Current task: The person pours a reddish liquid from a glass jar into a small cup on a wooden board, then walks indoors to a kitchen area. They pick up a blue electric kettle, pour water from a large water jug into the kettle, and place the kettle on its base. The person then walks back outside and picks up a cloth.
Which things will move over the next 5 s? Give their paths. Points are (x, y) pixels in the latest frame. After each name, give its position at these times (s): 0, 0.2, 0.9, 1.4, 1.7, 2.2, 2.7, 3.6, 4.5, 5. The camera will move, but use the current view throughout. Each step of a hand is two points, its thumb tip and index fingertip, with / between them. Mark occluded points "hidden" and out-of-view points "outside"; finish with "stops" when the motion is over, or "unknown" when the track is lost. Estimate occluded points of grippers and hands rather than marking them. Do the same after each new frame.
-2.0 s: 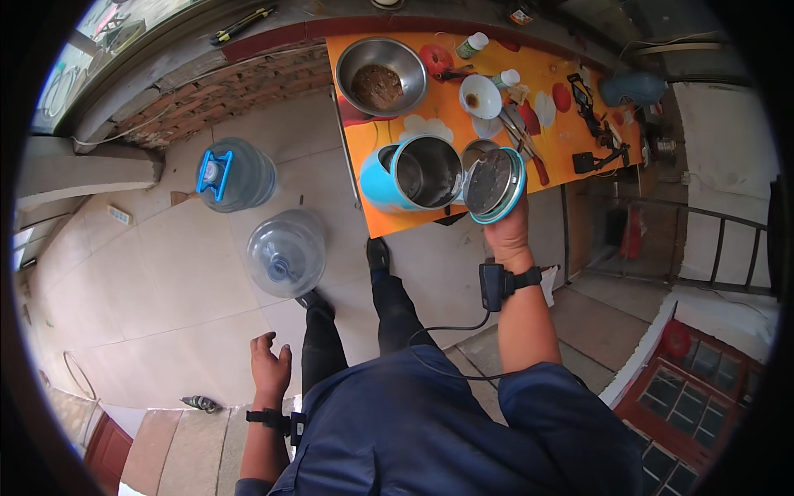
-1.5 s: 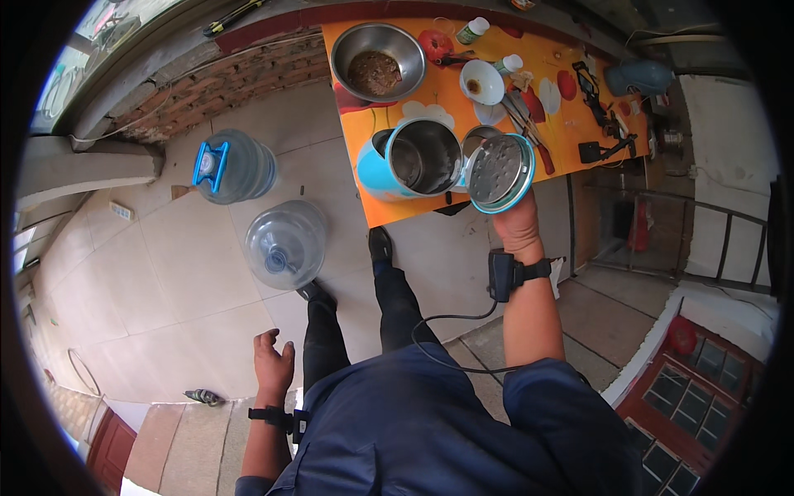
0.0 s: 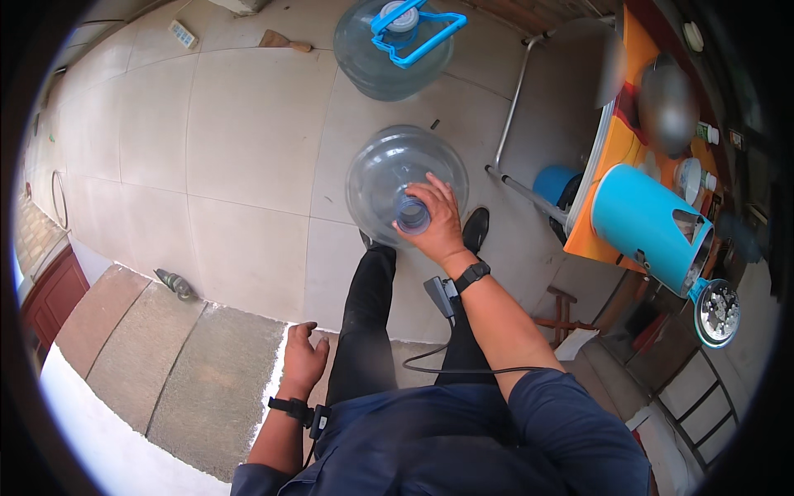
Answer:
clear water jug with blue label: (407, 186) (399, 196) (470, 377) (560, 420) (571, 406) (589, 329) (631, 326) (738, 330) hidden hidden
left hand: (324, 341)/(312, 326) (321, 340)/(309, 326) (255, 298)/(290, 291) (209, 380)/(237, 348) (177, 434)/(195, 385) unknown

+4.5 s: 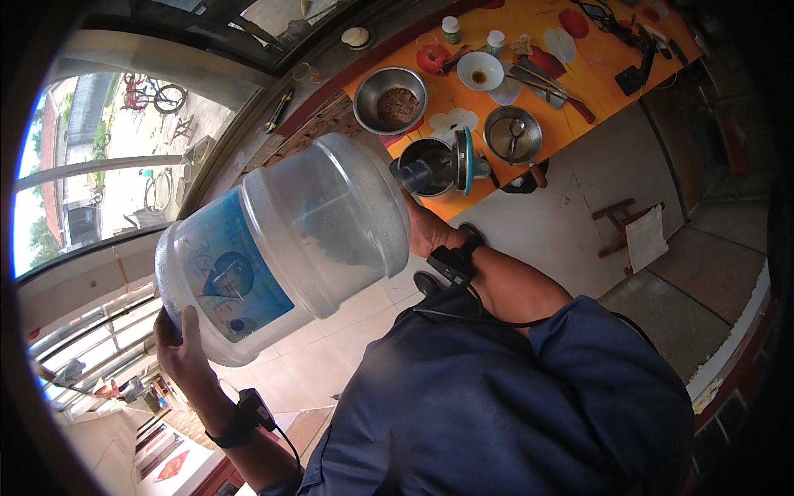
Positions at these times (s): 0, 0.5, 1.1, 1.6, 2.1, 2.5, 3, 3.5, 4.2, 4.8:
clear water jug with blue label: (285, 246) (282, 241) (281, 241) (280, 241) (274, 240) (271, 237) (271, 233) (277, 230) stops
left hand: (186, 310)/(173, 298) (177, 307)/(163, 292) (170, 304)/(152, 287) (162, 303)/(140, 286) (148, 301)/(122, 278) (136, 297)/(103, 271) (117, 293)/(78, 255) (106, 294)/(64, 241) (92, 295)/(53, 230) (93, 299)/(56, 238)

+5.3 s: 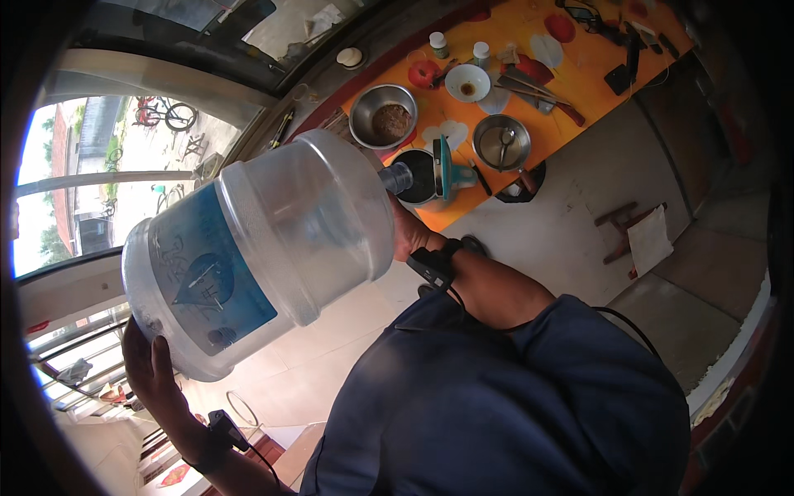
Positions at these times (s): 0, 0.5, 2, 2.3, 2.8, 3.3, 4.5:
clear water jug with blue label: (261, 252) (301, 285) (292, 312) (295, 306) (291, 302) (285, 294) (285, 294)
blue plastic jug carrying handle: hidden hidden (327, 223) (327, 223) (327, 223) (326, 224) (291, 233)
left hand: (155, 338)/(136, 311) (245, 371)/(257, 357) (278, 327)/(270, 327) (283, 325)/(276, 324) (274, 319)/(262, 316) (319, 239)/(315, 233) (298, 252)/(298, 247)
right hand: (375, 183)/(342, 195) (315, 235)/(312, 222) (365, 272)/(370, 250) (380, 301)/(397, 285) (362, 277)/(376, 262) (334, 227)/(347, 220) (295, 241)/(300, 242)

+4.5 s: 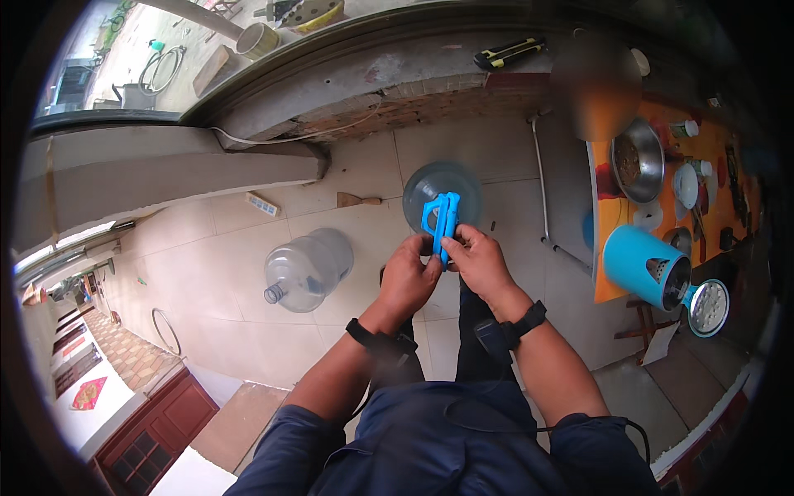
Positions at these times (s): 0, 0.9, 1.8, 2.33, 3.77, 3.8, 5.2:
blue plastic jug carrying handle: (442, 223) (253, 82) (257, 88) stops
left hand: (437, 258)/(431, 244) (241, 103)/(238, 92) (232, 126)/(223, 115) (384, 223)/(384, 212) (427, 211)/(425, 211) (427, 211)/(425, 211) (431, 204)/(425, 207)
right hand: (444, 240)/(442, 241) (475, 249)/(472, 244) (454, 245)/(455, 241) (478, 275)/(479, 269) (442, 219)/(441, 216) (442, 218)/(441, 216) (446, 217)/(446, 212)

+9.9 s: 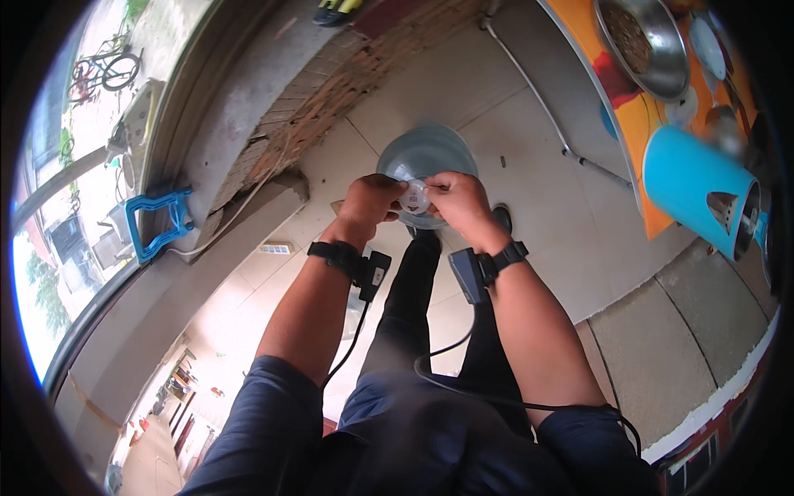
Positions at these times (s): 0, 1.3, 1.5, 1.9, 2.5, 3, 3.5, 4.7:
blue electric kettle with hinged lid: (701, 190) (701, 190) (701, 190) (701, 190) (701, 190) (703, 185) (691, 216) (522, 258)
white round jug cap: (414, 197) (214, 142) stops
left hand: (406, 184)/(404, 191) (154, 224)/(215, 154) (145, 237)/(233, 137) (355, 228)/(353, 170) (409, 257)/(398, 227) (427, 269)/(414, 246) (427, 270)/(417, 248) (404, 206)/(403, 172)
right hand: (426, 189)/(425, 186) (538, 256)/(535, 238) (549, 260)/(539, 240) (657, 293)/(668, 267) (719, 219)/(738, 204) (730, 219)/(742, 191) (720, 271)/(722, 243) (513, 323)/(527, 307)

